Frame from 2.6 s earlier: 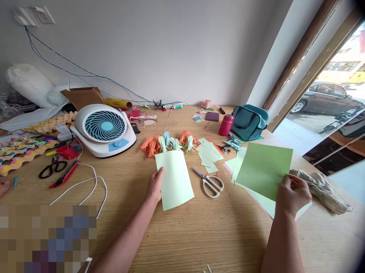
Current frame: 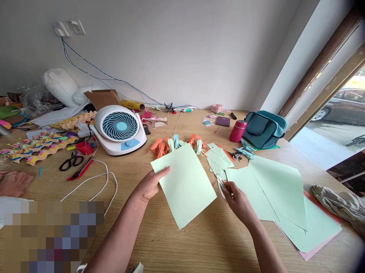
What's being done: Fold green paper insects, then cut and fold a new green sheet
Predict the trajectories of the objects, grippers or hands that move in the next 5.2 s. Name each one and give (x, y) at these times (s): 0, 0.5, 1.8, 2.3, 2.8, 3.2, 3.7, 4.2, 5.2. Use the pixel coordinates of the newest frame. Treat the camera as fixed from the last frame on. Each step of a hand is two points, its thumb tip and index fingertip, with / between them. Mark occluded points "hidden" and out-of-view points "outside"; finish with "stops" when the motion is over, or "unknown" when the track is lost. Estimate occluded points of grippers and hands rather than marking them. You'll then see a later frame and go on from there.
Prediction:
light green paper sheet: (184, 184) (186, 187) (195, 220) (186, 204) (180, 199) (178, 200) (173, 204) (172, 215) (174, 228)
white-handled scissors: (222, 186) (224, 188) (215, 179) (215, 190) (215, 191) (212, 194) (211, 194) (210, 196) (208, 197)
left hand: (172, 167)/(174, 162) (175, 170)/(177, 164) (173, 163)/(190, 167) (179, 178)/(189, 169) (169, 174)/(180, 168) (169, 173)/(171, 174) (166, 172)/(169, 167) (176, 169)/(184, 167) (173, 170)/(179, 183)
right hand: (222, 188)/(220, 188) (212, 195)/(216, 194) (200, 200)/(203, 202) (203, 197)/(208, 200) (205, 194)/(208, 199) (201, 200)/(205, 202) (200, 202)/(204, 203) (199, 201)/(202, 200) (196, 205)/(200, 205)

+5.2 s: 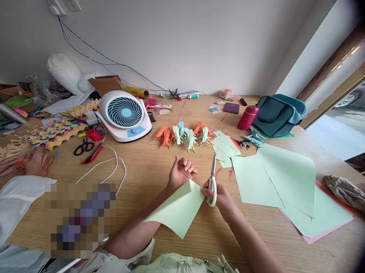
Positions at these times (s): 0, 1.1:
light green paper sheet: (180, 209) (184, 202)
white-handled scissors: (213, 183) (223, 177)
left hand: (179, 156)/(184, 168) (183, 161)/(182, 182)
right hand: (201, 189)/(205, 189) (211, 179)/(214, 181)

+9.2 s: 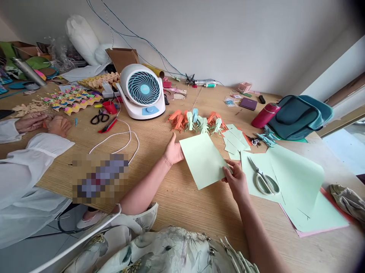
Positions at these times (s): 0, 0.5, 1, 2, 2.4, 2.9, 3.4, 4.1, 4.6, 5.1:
light green paper sheet: (203, 160) (194, 179) (187, 159) (195, 166) (192, 170) (187, 174) (190, 180) (185, 172) (188, 170) (187, 179)
left hand: (180, 133)/(195, 140) (185, 159)/(186, 159) (172, 149)/(175, 148) (182, 154)/(185, 153) (182, 154)/(180, 146) (175, 160)/(176, 155) (187, 169)/(188, 164) (204, 190)/(203, 191) (198, 182)/(193, 186) (197, 183)/(199, 183)
right hand: (223, 166)/(224, 162) (216, 184)/(216, 176) (185, 227)/(180, 204) (220, 183)/(210, 169) (216, 182)/(205, 175) (213, 186)/(203, 183) (209, 191)/(199, 184) (210, 190)/(202, 188) (216, 184)/(211, 178) (211, 185)/(209, 187)

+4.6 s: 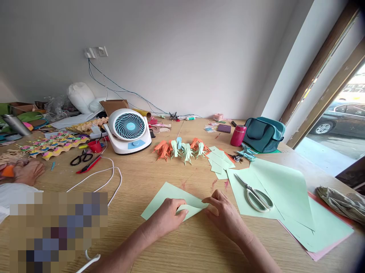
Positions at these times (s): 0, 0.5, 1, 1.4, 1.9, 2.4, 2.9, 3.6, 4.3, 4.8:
light green paper sheet: (176, 199) (175, 210) (175, 204) (174, 195) (174, 196) (174, 198) (177, 216) (177, 211) (176, 210) (174, 218)
left hand: (186, 210)/(183, 217) (186, 212)/(189, 212) (189, 209)/(192, 214) (189, 211)/(190, 215) (196, 214)/(192, 216) (198, 219)/(193, 222) (195, 225)/(194, 213) (199, 203)/(195, 201) (198, 201)/(194, 201) (198, 216)/(195, 215)
right hand: (208, 211)/(202, 204) (203, 213)/(202, 215) (202, 213)/(199, 210) (201, 210)/(198, 211) (202, 213)/(198, 211) (204, 216)/(203, 216) (205, 214)/(205, 215) (209, 201)/(210, 195) (209, 205)/(209, 204) (204, 223)/(198, 218)

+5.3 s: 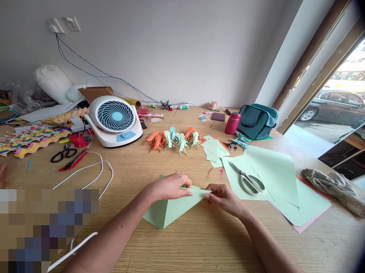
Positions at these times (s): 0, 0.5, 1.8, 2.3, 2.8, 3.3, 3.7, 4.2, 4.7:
light green paper sheet: (173, 205) (177, 202) (190, 207) (193, 209) (195, 212) (195, 212) (194, 214) (190, 203) (186, 198)
left hand: (192, 194)/(188, 195) (194, 186)/(187, 187) (200, 191)/(194, 193) (201, 194)/(196, 197) (202, 196)/(197, 204) (203, 197)/(197, 205) (202, 198)/(196, 204) (192, 186)/(188, 189) (189, 182)/(186, 184)
right hand: (204, 195)/(206, 201) (211, 184)/(210, 184) (220, 179)/(215, 179) (222, 179)/(215, 178) (224, 181)/(217, 181) (224, 181)/(218, 181) (224, 180)/(223, 184) (225, 176)/(225, 184) (223, 176)/(223, 180)

